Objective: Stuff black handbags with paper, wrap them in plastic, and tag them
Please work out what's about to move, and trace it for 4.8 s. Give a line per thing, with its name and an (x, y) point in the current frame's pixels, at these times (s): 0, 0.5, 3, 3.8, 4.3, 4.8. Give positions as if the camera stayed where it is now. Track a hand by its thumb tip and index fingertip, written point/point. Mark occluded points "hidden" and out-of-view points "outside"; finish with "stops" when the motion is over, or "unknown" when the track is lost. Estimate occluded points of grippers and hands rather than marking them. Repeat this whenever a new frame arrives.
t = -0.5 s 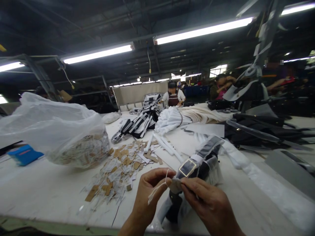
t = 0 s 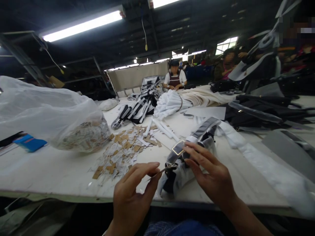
plastic-wrapped black bag with buckle strap: (190, 157) (194, 158) (123, 116) stops
brown hang tag with string: (158, 173) (170, 193) (124, 114) stops
black handbag with gold clasp: hidden hidden (260, 102) (281, 98) (238, 156) (188, 157)
left hand: (158, 174)/(161, 167) (179, 215)/(187, 213) (175, 139)/(175, 142) unknown
right hand: (190, 163)/(184, 153) (188, 156)/(181, 149) (235, 126)/(231, 124) (305, 59)/(298, 65) (272, 70)/(276, 70) (213, 144)/(212, 137)

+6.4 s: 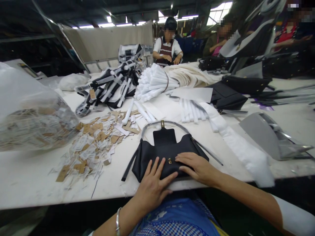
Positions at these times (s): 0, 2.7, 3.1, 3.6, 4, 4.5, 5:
thin white paper sheet: hidden (154, 111) (164, 155) (169, 155) stops
left hand: (167, 190)/(177, 173) (167, 178)/(177, 172) (167, 190)/(173, 171) (167, 190)/(171, 175) (172, 188)/(174, 179) (167, 167)/(166, 154) (167, 167)/(166, 154)
right hand: (180, 168)/(174, 161) (169, 114)/(164, 112) (176, 165)/(171, 164) (169, 178)/(159, 167) (168, 184)/(159, 167) (174, 160)/(168, 159) (176, 164)/(169, 165)

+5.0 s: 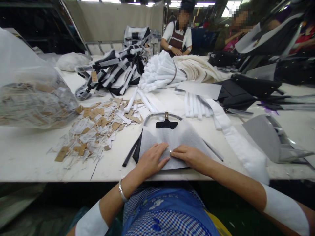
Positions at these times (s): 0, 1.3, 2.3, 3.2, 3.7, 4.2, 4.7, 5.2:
black handbag with gold clasp: (168, 147) (169, 145) (169, 131) (168, 137) (170, 145) (170, 148) stops
thin white paper sheet: (171, 148) (171, 144) (172, 127) (170, 135) (175, 143) (174, 148) (172, 148) (171, 149)
left hand: (169, 159)/(168, 146) (168, 165)/(171, 147) (162, 133)/(161, 133) (164, 140)/(168, 139) unknown
right hand: (178, 156)/(170, 156) (179, 160)/(170, 149) (184, 134)/(181, 133) (177, 136)/(171, 131) (177, 134)/(173, 130) (172, 110)/(170, 109) (159, 105)/(160, 105) (171, 127)/(166, 125)

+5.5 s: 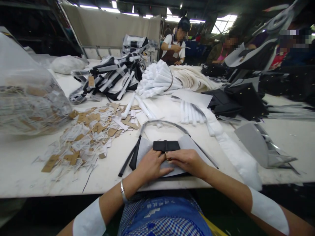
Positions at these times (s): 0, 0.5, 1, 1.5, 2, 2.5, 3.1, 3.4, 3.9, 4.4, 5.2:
flat white foam pad: (153, 107) (153, 107) (153, 107) (153, 107) (153, 107) (152, 106) (161, 154) (164, 159) (164, 162) (167, 163) (170, 159)
left hand: (172, 170)/(169, 158) (169, 170)/(168, 160) (168, 170)/(172, 167) (167, 173)/(173, 168) (166, 174)/(173, 167) (165, 173)/(171, 167) (165, 173)/(170, 167) (164, 175)/(168, 171) (164, 187)/(170, 182) (170, 176)/(176, 162) (170, 174)/(177, 162)
right hand: (171, 161)/(166, 157) (171, 164)/(168, 161) (172, 159)/(166, 159) (170, 159)/(167, 161) (163, 141)/(164, 144) (155, 113)/(156, 102) (185, 165)/(169, 159) (187, 167)/(171, 162) (186, 168)/(170, 165) (192, 168)/(178, 164) (187, 119)/(190, 117)

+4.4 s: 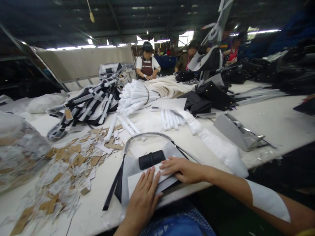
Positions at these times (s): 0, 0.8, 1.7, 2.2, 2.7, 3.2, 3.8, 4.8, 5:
thin white paper sheet: (154, 170) (154, 170) (154, 170) (154, 173) (155, 170) (154, 172) (154, 172) (146, 171) (148, 171)
flat white foam pad: (153, 178) (155, 173) (155, 174) (156, 171) (154, 170) (155, 175) (154, 174) (146, 175) (148, 175)
white foam tube: hidden (165, 120) (180, 133) (176, 195) (165, 186) (157, 192) (157, 192) (171, 174) (172, 174)
left hand: (158, 192)/(160, 174) (158, 190)/(160, 174) (153, 190)/(160, 174) (153, 190)/(159, 170) (154, 191)/(159, 172) (158, 189)/(163, 174) (163, 183)/(169, 170) (158, 182)/(162, 170) (155, 182)/(163, 171)
right hand: (176, 176)/(161, 176) (168, 126)/(170, 123) (186, 139)/(184, 135) (206, 188)/(191, 185) (179, 190)/(170, 187) (184, 178)/(172, 175) (199, 179)/(195, 169) (181, 171)/(180, 166) (187, 171)/(184, 167)

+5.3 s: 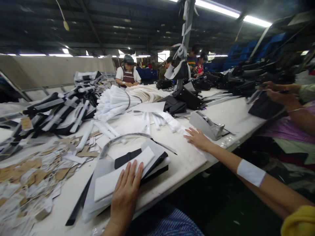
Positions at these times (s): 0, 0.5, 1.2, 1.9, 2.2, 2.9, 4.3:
black handbag with gold clasp: (129, 173) (127, 172) (123, 168) (126, 174) (123, 182) (120, 184) (118, 187)
thin white paper sheet: (126, 170) (124, 169) (118, 165) (125, 169) (122, 178) (119, 180) (116, 183)
flat white foam pad: (125, 174) (124, 173) (117, 170) (124, 173) (120, 184) (118, 188) (116, 189)
white foam tube: (152, 170) (152, 170) (139, 168) (142, 182) (142, 182) hidden hidden
long translucent white wrapping strip: (190, 136) (182, 141) (172, 165) (158, 197) (163, 196) (161, 198) (138, 189)
left hand: (133, 181)/(142, 165) (133, 181)/(140, 164) (127, 177)/(130, 160) (132, 183)/(140, 168) (129, 196)/(137, 179) stops
right hand: (188, 139)/(184, 138) (181, 144)/(178, 146) unknown

